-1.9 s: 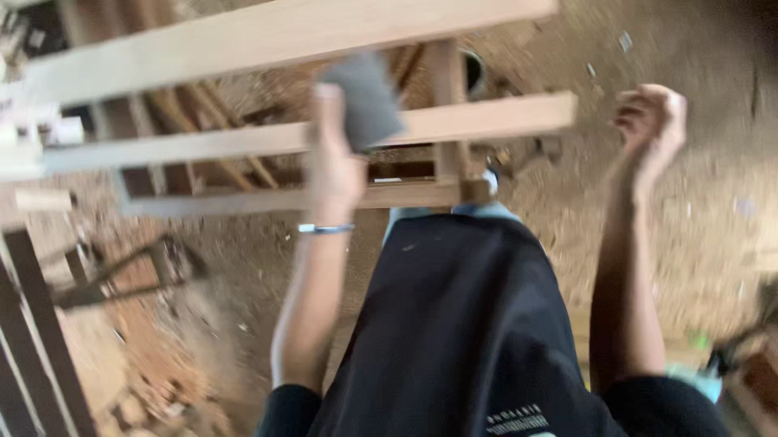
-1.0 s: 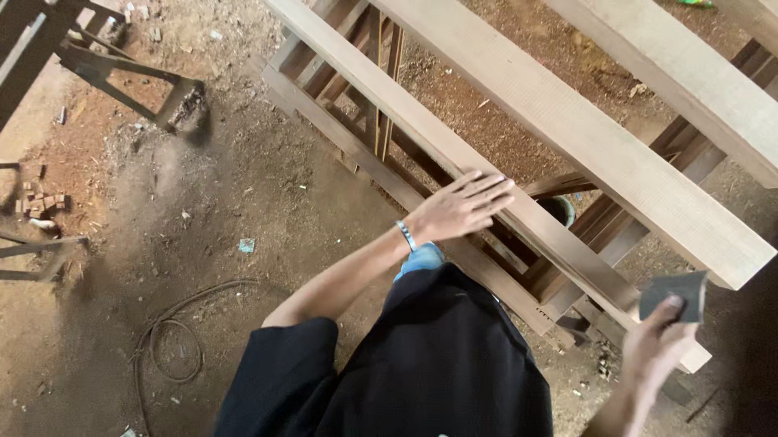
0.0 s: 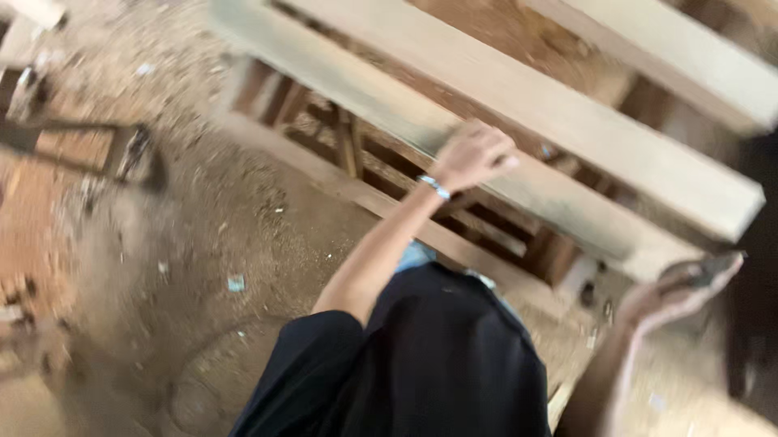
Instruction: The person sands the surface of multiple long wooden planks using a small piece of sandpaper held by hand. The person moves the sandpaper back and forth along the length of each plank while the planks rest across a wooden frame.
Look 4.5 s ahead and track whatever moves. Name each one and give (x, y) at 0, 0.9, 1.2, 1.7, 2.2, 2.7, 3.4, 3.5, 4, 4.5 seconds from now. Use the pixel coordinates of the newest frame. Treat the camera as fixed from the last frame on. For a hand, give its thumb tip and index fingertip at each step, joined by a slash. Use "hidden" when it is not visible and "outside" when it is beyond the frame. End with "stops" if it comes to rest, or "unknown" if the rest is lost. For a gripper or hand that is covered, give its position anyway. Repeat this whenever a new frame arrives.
small dark sandpaper piece: (701, 272) (716, 380) (704, 359) (707, 326) (669, 274) (540, 225) (585, 236) (590, 240) (598, 249) (599, 245)
long weathered wooden plank: (468, 152) (546, 178) (529, 182) (504, 180) (482, 176) (448, 168) (450, 163) (454, 162) (459, 171) (467, 176)
left hand: (515, 161)/(509, 149) (532, 207)/(551, 144) (519, 213)/(537, 147) (504, 215)/(514, 152) (485, 217)/(498, 153) (462, 209)/(466, 147) (471, 206)/(476, 143) (474, 203)/(478, 141) (479, 200)/(477, 156) (539, 185)/(519, 194)
right hand: (696, 275)/(733, 266) (751, 400)/(736, 375) (717, 361)/(736, 363) (665, 320)/(743, 328) (655, 286)/(692, 265) (513, 221)/(542, 199) (560, 229)/(597, 219) (566, 233)/(602, 223) (569, 233)/(596, 221) (587, 228)/(621, 218)

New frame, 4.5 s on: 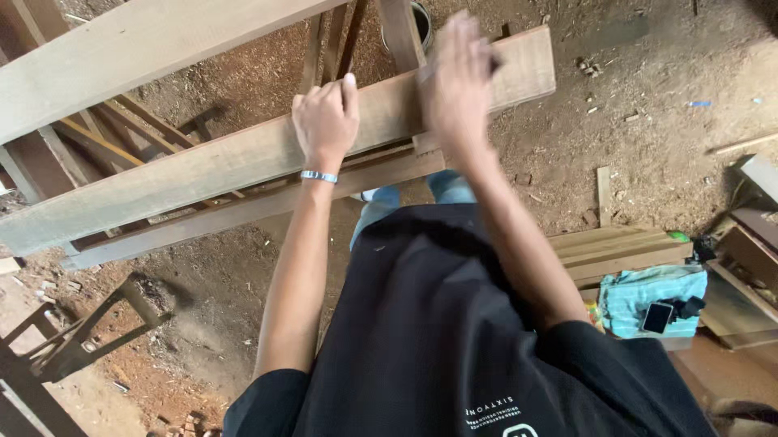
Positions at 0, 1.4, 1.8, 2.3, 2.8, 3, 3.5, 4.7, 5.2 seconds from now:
small dark sandpaper piece: (462, 67) (459, 71) (475, 70) (512, 44) (420, 80) (323, 143) (308, 114) (336, 130) (319, 135)
long weathered wooden plank: (286, 146) (291, 146) (288, 147) (270, 155) (219, 192) (208, 183) (174, 182) (151, 185) (140, 193)
left hand: (352, 77)/(352, 100) (335, 80)/(345, 99) (332, 75)/(347, 95) (333, 78)/(339, 108) (274, 146)/(269, 131) (208, 152)/(203, 139) (168, 144)/(188, 154) stops
right hand: (436, 62)/(450, 20) (451, 76)/(446, 39) (447, 82)/(451, 39) (487, 49)/(493, 2) (398, 78)/(391, 38) (316, 148)/(306, 120) (295, 123)/(277, 90) (333, 149)/(323, 108) (336, 146)/(314, 125)

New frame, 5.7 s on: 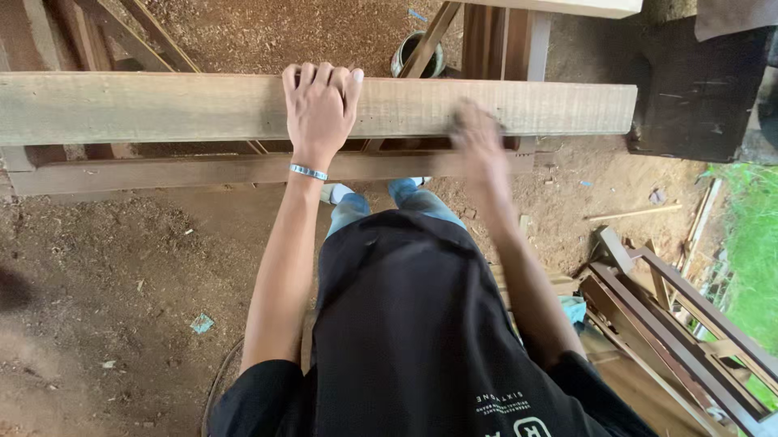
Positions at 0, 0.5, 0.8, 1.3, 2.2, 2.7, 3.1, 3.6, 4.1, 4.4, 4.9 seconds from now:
small dark sandpaper piece: (474, 125) (528, 127) (609, 105) (639, 111) (540, 133) (548, 123) (463, 99) (438, 121) (508, 124) (458, 108) (447, 134)
long weathered wooden plank: (310, 107) (364, 106) (387, 114) (415, 116) (484, 118) (484, 118) (465, 107) (455, 118) (459, 119) (455, 117) (425, 139)
left hand: (361, 71)/(348, 83) (368, 70)/(360, 84) (364, 52)/(358, 92) (366, 52)/(366, 93) (593, 139)/(583, 113) (577, 141)/(564, 107) (482, 101)/(484, 75) (460, 124)/(448, 102) (525, 132)/(517, 110) (484, 107)/(468, 88) (476, 141)/(467, 118)
right hand: (467, 129)/(473, 106) (513, 143)/(505, 118) (623, 90)/(610, 77) (636, 115)/(652, 88) (519, 162)/(515, 128) (602, 146)/(589, 151) (587, 98)/(585, 76) (580, 91)/(578, 74) (578, 90)/(575, 75) (580, 95)/(576, 79) (575, 111)/(570, 96)

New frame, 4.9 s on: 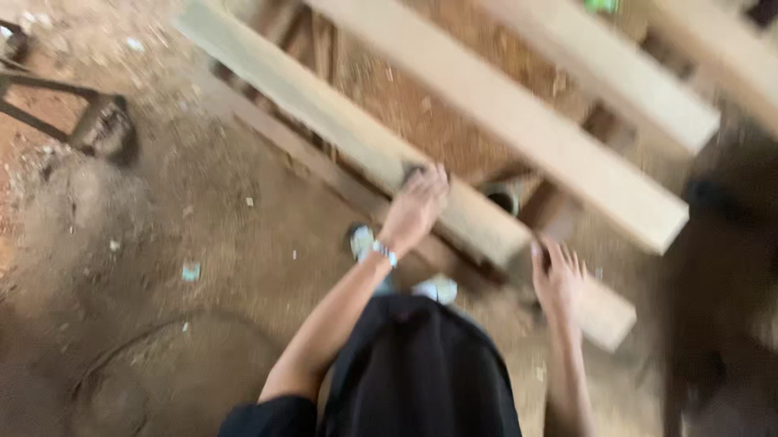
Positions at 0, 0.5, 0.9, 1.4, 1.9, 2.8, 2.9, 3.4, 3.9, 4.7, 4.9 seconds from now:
small dark sandpaper piece: (423, 178) (369, 143) (424, 174) (404, 139) (348, 108) (454, 178) (427, 184) (437, 164) (438, 154) (351, 102) (323, 68)
long weathered wooden plank: (407, 170) (383, 166) (398, 150) (412, 166) (431, 189) (458, 189) (458, 197) (440, 176) (437, 179) (396, 142) (392, 141)
left hand: (440, 201)/(445, 180) (383, 157)/(385, 145) (428, 206)/(443, 187) (415, 158)/(425, 143) (372, 109)/(373, 89) (457, 202)/(468, 185) (433, 204)/(447, 185) (450, 189)/(463, 169) (455, 179)/(455, 157) (362, 132)/(374, 111) (344, 85)/(345, 63)
right hand: (536, 250)/(543, 238) (519, 242)/(515, 236) (493, 200)/(508, 203) (500, 207)/(503, 217) (502, 220)/(502, 224) (497, 209)/(509, 198) (494, 210)/(503, 199) (494, 206)/(501, 197) (500, 208)/(500, 198) (489, 197)/(490, 191) (489, 178)/(491, 177)

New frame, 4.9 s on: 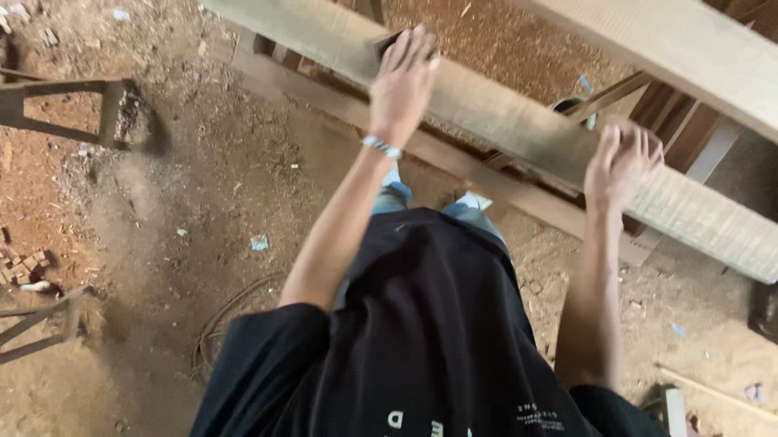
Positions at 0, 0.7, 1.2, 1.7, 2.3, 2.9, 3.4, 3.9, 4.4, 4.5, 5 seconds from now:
small dark sandpaper piece: (401, 49) (415, 54) (265, 1) (282, 39) (225, 8) (215, 6) (237, 33) (257, 60) (309, 73) (266, 50) (316, 71)
long weathered wooden plank: (492, 115) (513, 126) (516, 132) (520, 133) (510, 138) (505, 141) (513, 140) (506, 139) (507, 147) (506, 146) (508, 152)
left hand: (431, 64)/(428, 35) (421, 81)/(433, 57) (289, 9)/outside (298, 59)/(303, 38) (244, 28)/outside (243, 6)/outside (264, 50)/(258, 23) (284, 71)/(278, 49) (320, 93)/(334, 66) (274, 69)/(287, 50) (324, 94)/(338, 74)
right hand: (617, 131)/(615, 128) (539, 101)/(543, 108) (544, 109)/(544, 118) (546, 112)/(548, 127) (544, 121)/(540, 125) (539, 124)/(535, 127) (545, 118)/(541, 124) (538, 120)/(536, 123) (539, 125)/(536, 129) (537, 125)/(535, 134) (540, 131)/(537, 138)

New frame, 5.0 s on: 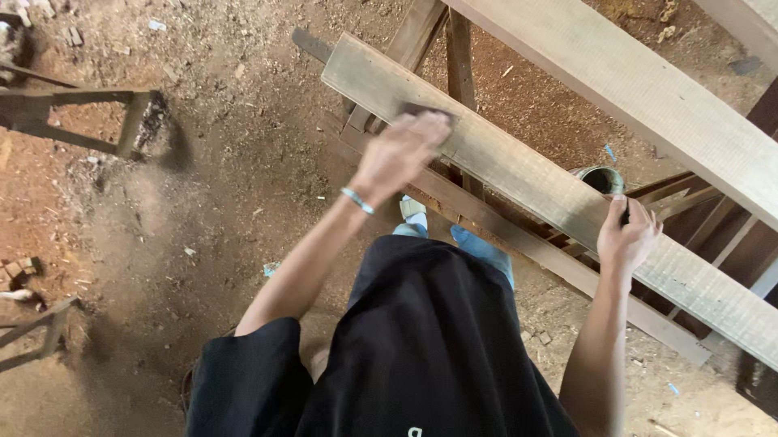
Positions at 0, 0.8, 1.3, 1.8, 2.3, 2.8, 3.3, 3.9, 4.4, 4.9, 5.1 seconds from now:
small dark sandpaper piece: (424, 123) (338, 43) (368, 71) (432, 110) (427, 86) (346, 57) (352, 82) (355, 66) (330, 27) (336, 51) (335, 28)
long weathered wooden plank: (583, 214) (576, 209) (578, 208) (582, 205) (577, 204) (583, 227) (585, 233) (584, 225) (582, 227) (591, 234) (585, 228)
left hand: (429, 145)/(444, 127) (372, 37)/(360, 12) (379, 99)/(385, 76) (441, 134)/(455, 111) (451, 101)/(455, 77) (373, 68)/(367, 46) (371, 99)/(368, 77) (375, 90)/(376, 68) (335, 37)/(335, 62) (354, 68)/(342, 56) (350, 40)/(337, 32)
right hand: (622, 200)/(615, 205) (620, 199)/(613, 205) (622, 197)/(615, 200) (628, 200)/(618, 203) (623, 198)/(617, 211) (610, 207)/(604, 212) (614, 211)/(609, 226) (617, 210)/(611, 221) (618, 209)/(614, 217) (628, 216)/(621, 227) (630, 214)/(623, 224)

